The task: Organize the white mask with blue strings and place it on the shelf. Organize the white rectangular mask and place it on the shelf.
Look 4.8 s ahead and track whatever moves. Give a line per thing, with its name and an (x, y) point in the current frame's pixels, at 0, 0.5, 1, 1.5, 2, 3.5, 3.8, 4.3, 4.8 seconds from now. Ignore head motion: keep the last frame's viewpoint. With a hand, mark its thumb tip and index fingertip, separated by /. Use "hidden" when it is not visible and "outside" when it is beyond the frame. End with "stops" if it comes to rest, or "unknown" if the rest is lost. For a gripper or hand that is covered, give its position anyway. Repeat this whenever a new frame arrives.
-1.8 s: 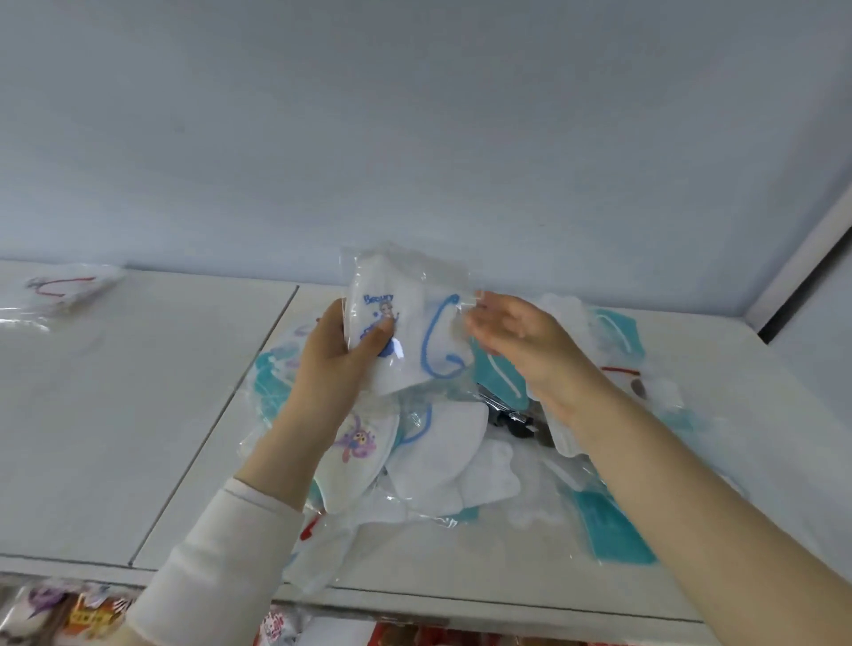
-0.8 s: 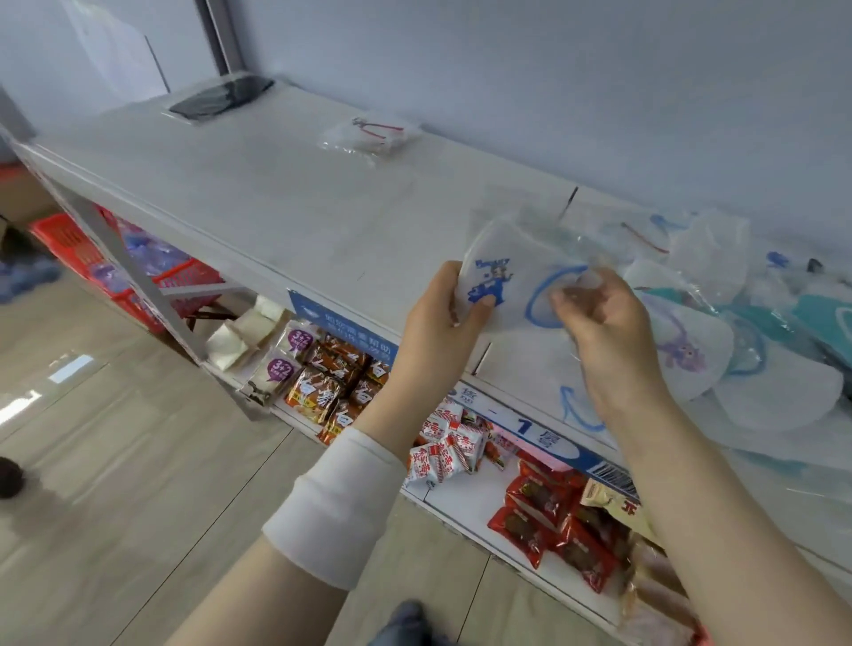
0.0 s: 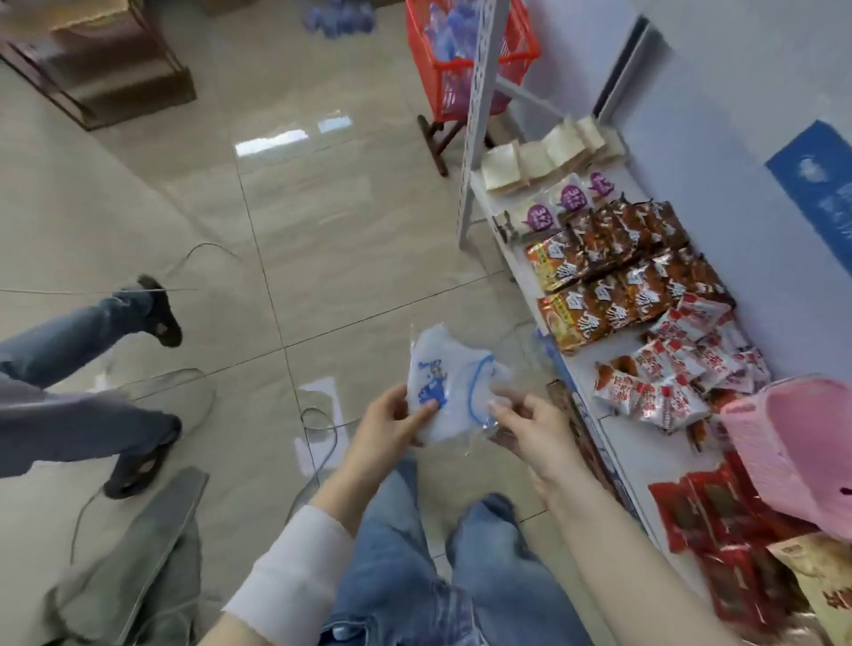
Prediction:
white mask with blue strings: (455, 384) (318, 275) (364, 41) outside outside hidden hidden hidden hidden
left hand: (437, 402)/(439, 396) (304, 293)/(308, 287) (353, 73)/(355, 69) outside outside outside unknown
right hand: (487, 403)/(487, 390) (353, 298)/(351, 287) (403, 79)/(404, 65) outside outside unknown

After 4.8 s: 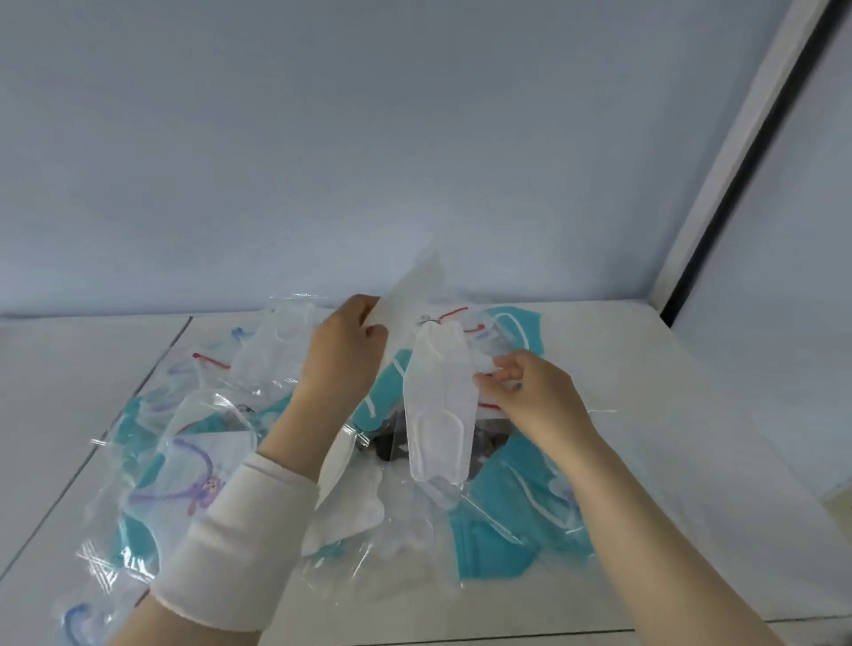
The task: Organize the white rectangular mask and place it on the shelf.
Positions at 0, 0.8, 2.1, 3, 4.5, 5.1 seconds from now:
white rectangular mask stack: (406, 304) (278, 403) (241, 465) (85, 449) (105, 406) (130, 422)
white rectangular mask: (441, 402) (403, 411) hidden hidden hidden hidden
white mask with blue strings: hidden hidden hidden (344, 480) (303, 463) (396, 333)
left hand: (366, 322)/(382, 298) (262, 425)/(243, 382) (174, 452)/(181, 412) (44, 433)/(41, 408) (68, 402)/(56, 393) (88, 417)/(71, 399)
right hand: (474, 369)/(493, 356) (390, 402)/(449, 354) (259, 382)/(252, 396) (261, 359)/(328, 324) (316, 443)/(310, 444) (416, 343)/(417, 332)

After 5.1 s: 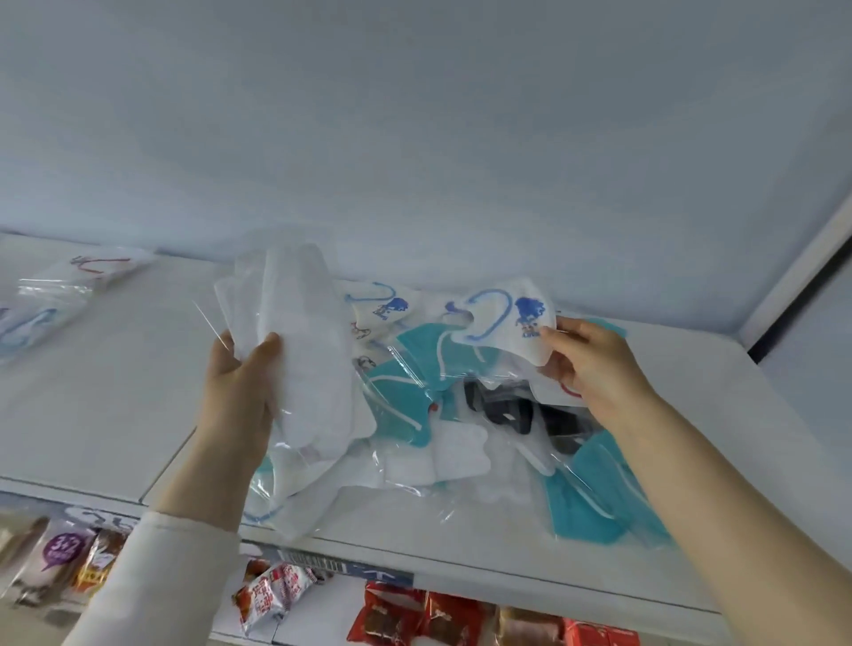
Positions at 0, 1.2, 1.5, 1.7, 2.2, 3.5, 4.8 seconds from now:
white rectangular mask stack: (300, 346) (290, 418) (219, 380) (196, 378) (294, 406) (430, 360) outside
white rectangular mask: (413, 459) (399, 434) (382, 423) (381, 409) (424, 345) hidden hidden
white mask with blue strings: (509, 320) (509, 362) (509, 362) (509, 362) (509, 362) (509, 362) hidden
left hand: (275, 335)/(263, 319) (259, 406)/(255, 382) (187, 374)/(185, 354) (159, 369)/(160, 343) (265, 397)/(249, 371) (421, 407)/(391, 348) outside
right hand: (537, 329)/(534, 320) (440, 474)/(436, 448) (446, 420)/(452, 412) (448, 381)/(443, 377) (484, 362)/(478, 349) (429, 438)/(464, 378) outside

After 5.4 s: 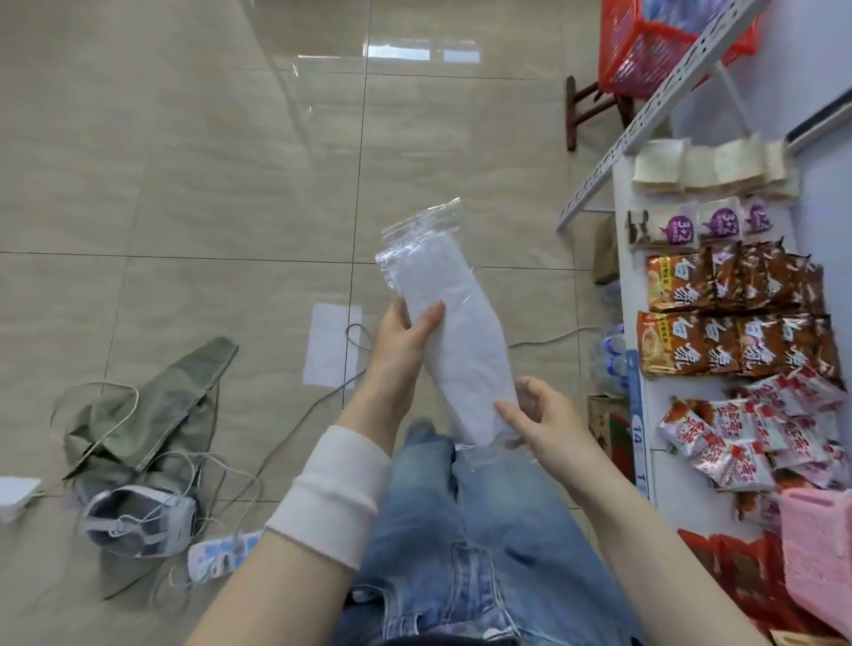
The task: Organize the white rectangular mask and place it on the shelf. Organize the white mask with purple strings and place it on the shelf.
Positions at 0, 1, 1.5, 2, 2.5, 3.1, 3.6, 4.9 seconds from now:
white rectangular mask stack: (455, 333) outside outside outside outside outside stops
left hand: (442, 306)/(438, 291) outside outside outside outside outside outside unknown
right hand: (495, 400)/(491, 392) outside outside outside outside outside outside unknown

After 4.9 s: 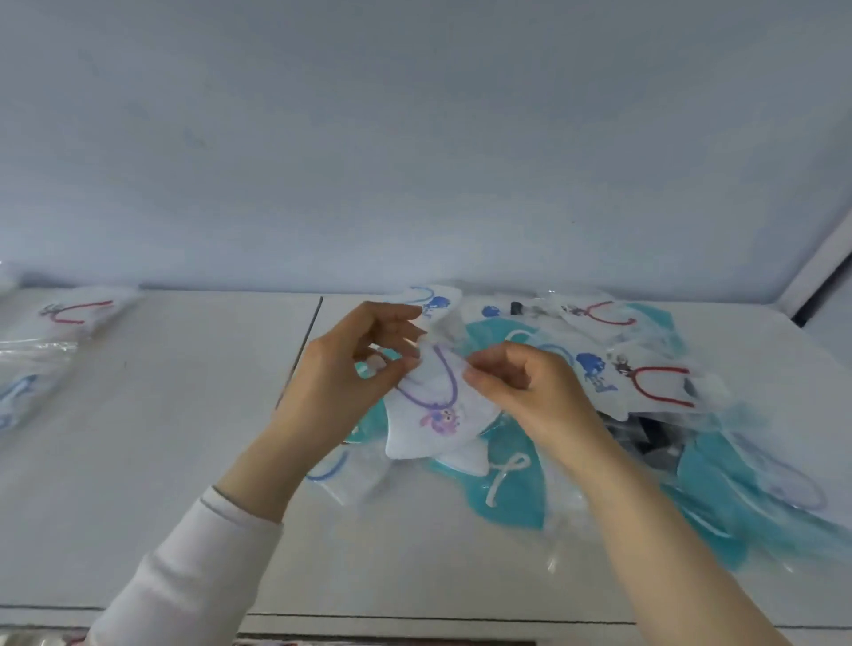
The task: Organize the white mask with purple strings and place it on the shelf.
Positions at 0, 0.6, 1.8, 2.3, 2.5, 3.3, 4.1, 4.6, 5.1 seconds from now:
white mask with purple strings: (434, 402) (474, 381) (592, 396) (662, 393) (647, 396) (558, 426) (144, 456) (116, 445) (227, 404)
white mask with purple strings: (785, 477) (785, 477) (803, 478) (698, 377) (687, 404) hidden hidden hidden hidden
white mask with blue strings: (346, 470) (346, 470) (346, 470) (346, 470) (346, 470) (346, 470) (346, 470) (287, 444) (380, 438)
left hand: (413, 357)/(417, 310) (452, 388)/(453, 384) (575, 379)/(561, 355) (638, 382)/(656, 367) (629, 374)/(648, 371) (535, 431)/(533, 413) (131, 472)/(116, 460) (104, 460)/(86, 441) (227, 418)/(216, 406)
right hand: (457, 370)/(458, 361) (506, 404)/(509, 409) (838, 470)/(848, 453) (709, 442)/(681, 424) (696, 427)/(678, 369) (579, 441)/(592, 430) (375, 426)/(348, 356) (324, 424)/(327, 429) (428, 383)/(429, 356)

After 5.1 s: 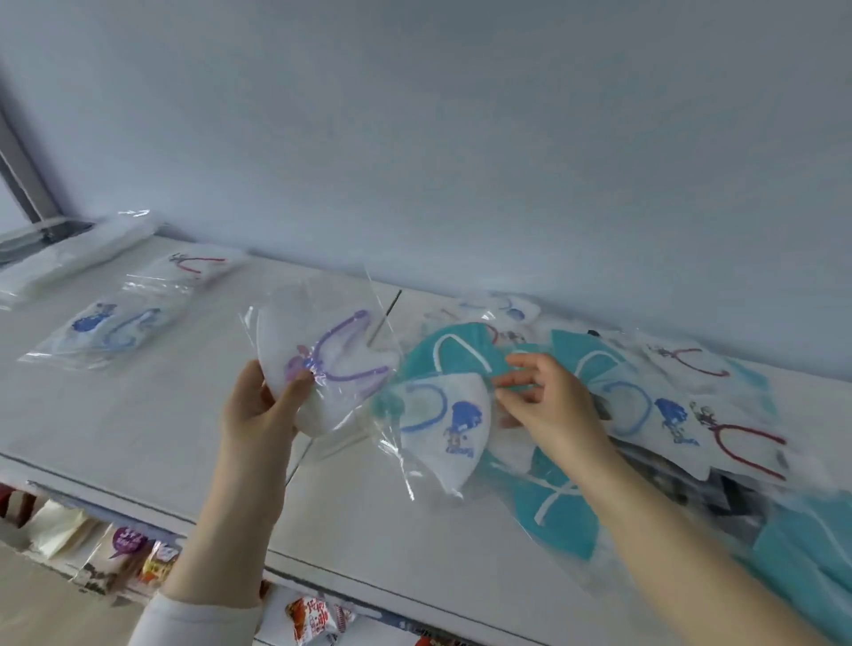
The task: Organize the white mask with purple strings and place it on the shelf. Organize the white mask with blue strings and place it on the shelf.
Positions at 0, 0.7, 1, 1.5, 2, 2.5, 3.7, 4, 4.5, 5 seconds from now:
white mask with purple strings: (322, 357) (718, 457) (740, 470) (248, 617) outside outside outside (106, 256) (236, 266) (211, 256)
left hand: (317, 370)/(312, 357) (640, 452)/(644, 439) (651, 461)/(661, 457) outside/(223, 625) outside outside outside (124, 291)/(140, 280) (235, 272)/(241, 276) (248, 275)/(270, 272)
right hand: (496, 387)/(502, 361) (740, 469)/(761, 461) (759, 475)/(773, 463) (311, 600)/(309, 593) outside outside (43, 357)/(41, 350) (184, 316)/(179, 307) (298, 304)/(296, 309) (304, 300)/(335, 295)

